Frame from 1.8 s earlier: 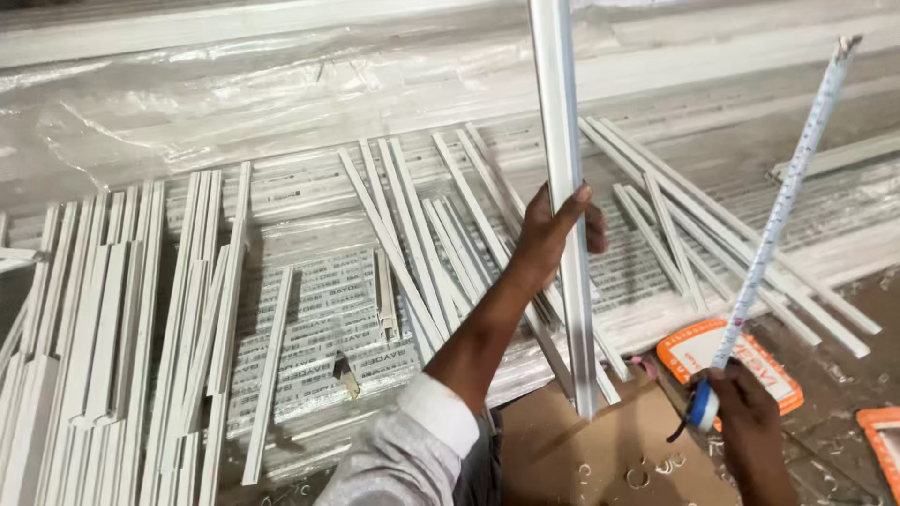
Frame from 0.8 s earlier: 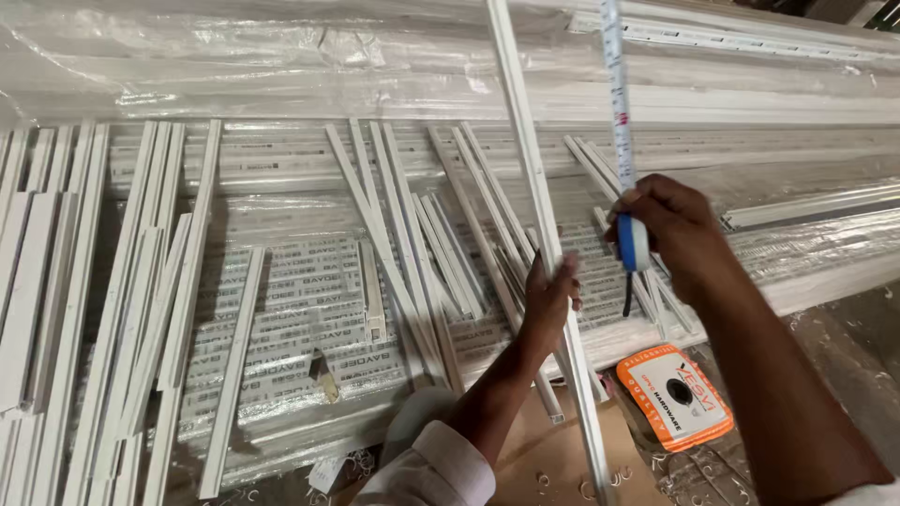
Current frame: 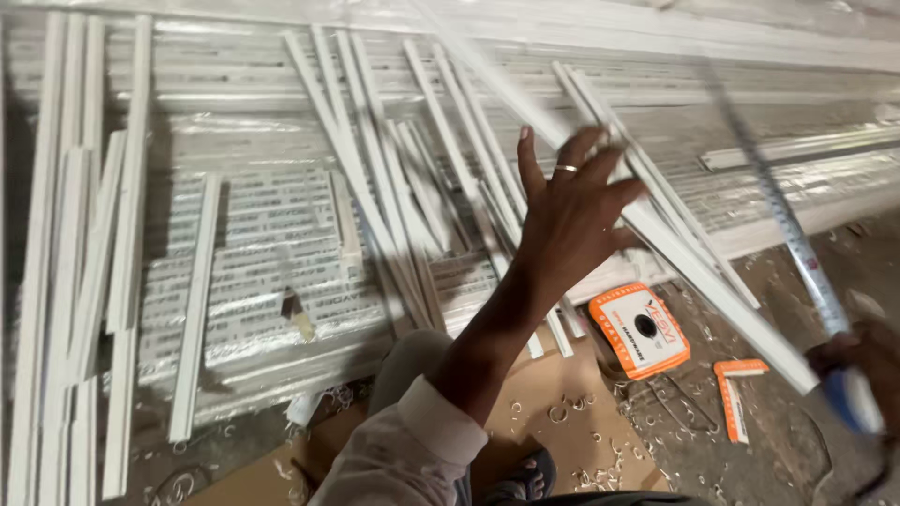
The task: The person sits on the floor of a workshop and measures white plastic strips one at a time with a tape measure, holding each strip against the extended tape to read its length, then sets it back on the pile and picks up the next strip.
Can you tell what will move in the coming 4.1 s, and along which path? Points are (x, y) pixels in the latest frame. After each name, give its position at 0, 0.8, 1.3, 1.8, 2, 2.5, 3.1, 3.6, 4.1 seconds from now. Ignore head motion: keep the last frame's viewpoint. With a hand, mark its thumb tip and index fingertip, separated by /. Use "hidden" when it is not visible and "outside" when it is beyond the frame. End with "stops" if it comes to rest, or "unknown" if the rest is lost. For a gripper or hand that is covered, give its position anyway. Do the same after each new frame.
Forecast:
long white plastic strip: (598, 176) (507, 186) (531, 152) (540, 145) (543, 146) (548, 147) (547, 153) (550, 158) (548, 160)
blue and white tape measure: (851, 399) (689, 238) (596, 185) (609, 185) (603, 188) stops
left hand: (641, 240)/(638, 183) (486, 165)/(517, 178) (537, 178)/(552, 199) (547, 182)/(564, 196) (548, 181)/(564, 204) stops
right hand: (826, 332)/(820, 334) (687, 184)/(679, 200) (594, 120)/(581, 140) (608, 122)/(594, 141) (601, 129)/(588, 142) stops

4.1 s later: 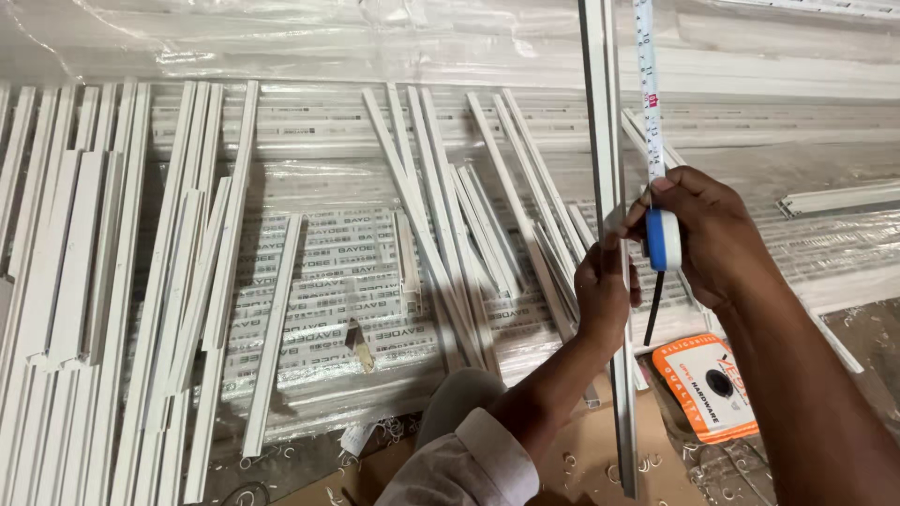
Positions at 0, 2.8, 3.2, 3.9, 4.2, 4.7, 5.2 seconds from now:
long white plastic strip: (610, 208) (424, 225) (433, 225) (409, 220) stops
blue and white tape measure: (664, 239) outside outside outside stops
left hand: (612, 235)/(631, 255) (429, 175)/(436, 179) (435, 183)/(444, 185) (415, 169)/(421, 179) (413, 169)/(419, 181) (412, 171)/(418, 182) (414, 176)/(422, 184)
right hand: (660, 183)/(648, 194) (725, 499)/(722, 496) (737, 500)/(732, 494) (741, 483)/(749, 484) stops

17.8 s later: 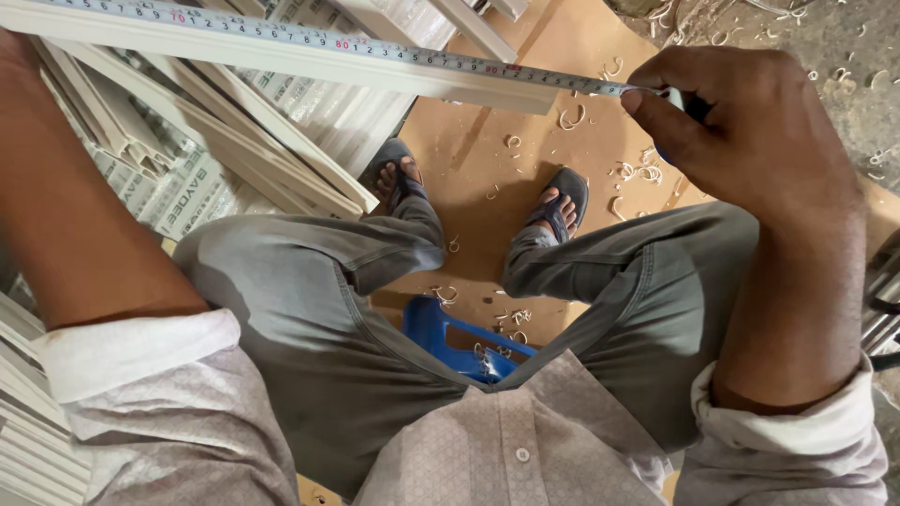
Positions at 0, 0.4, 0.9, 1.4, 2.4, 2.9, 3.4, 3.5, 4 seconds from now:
long white plastic strip: hidden hidden hidden outside (188, 45) (208, 9) outside outside outside
blue and white tape measure: (679, 112) (678, 110) (680, 108) (665, 101) (565, 172) (557, 185) (639, 150) (700, 130) (807, 66)
right hand: (633, 97)/(642, 90) (634, 97)/(641, 95) (635, 96)/(642, 91) (640, 93)/(639, 89) (513, 139)/(511, 145) (498, 144)/(504, 171) (601, 101)/(580, 87) (671, 62)/(648, 65) (822, 4)/(798, 25)

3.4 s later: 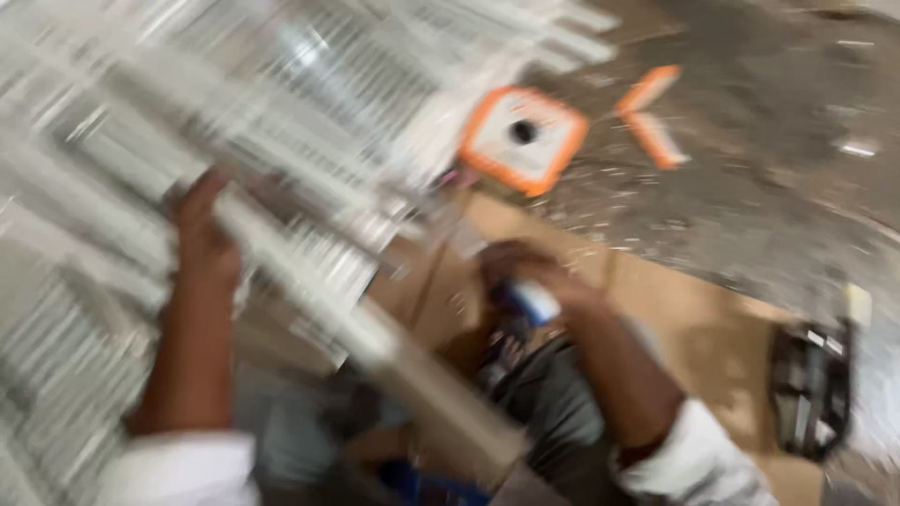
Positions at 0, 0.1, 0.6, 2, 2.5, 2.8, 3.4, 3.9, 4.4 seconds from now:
long white plastic strip: (246, 225) (299, 221) (302, 194) (302, 202) (301, 198) (295, 208) stops
blue and white tape measure: (527, 301) (559, 282) (617, 236) (609, 249) (583, 240) (564, 234) (589, 250) (553, 273) (537, 313)
left hand: (248, 182)/(203, 169) (282, 191)/(222, 177) (291, 154)/(213, 135) (380, 225)/(310, 203) (365, 188)/(306, 183) (437, 166)/(437, 154) (209, 395)/(207, 371) (282, 438)/(269, 410) (326, 332)/(335, 297)
right hand: (493, 273)/(478, 266) (527, 245)/(516, 248) (609, 204)/(602, 215) (601, 217)/(598, 226) unknown

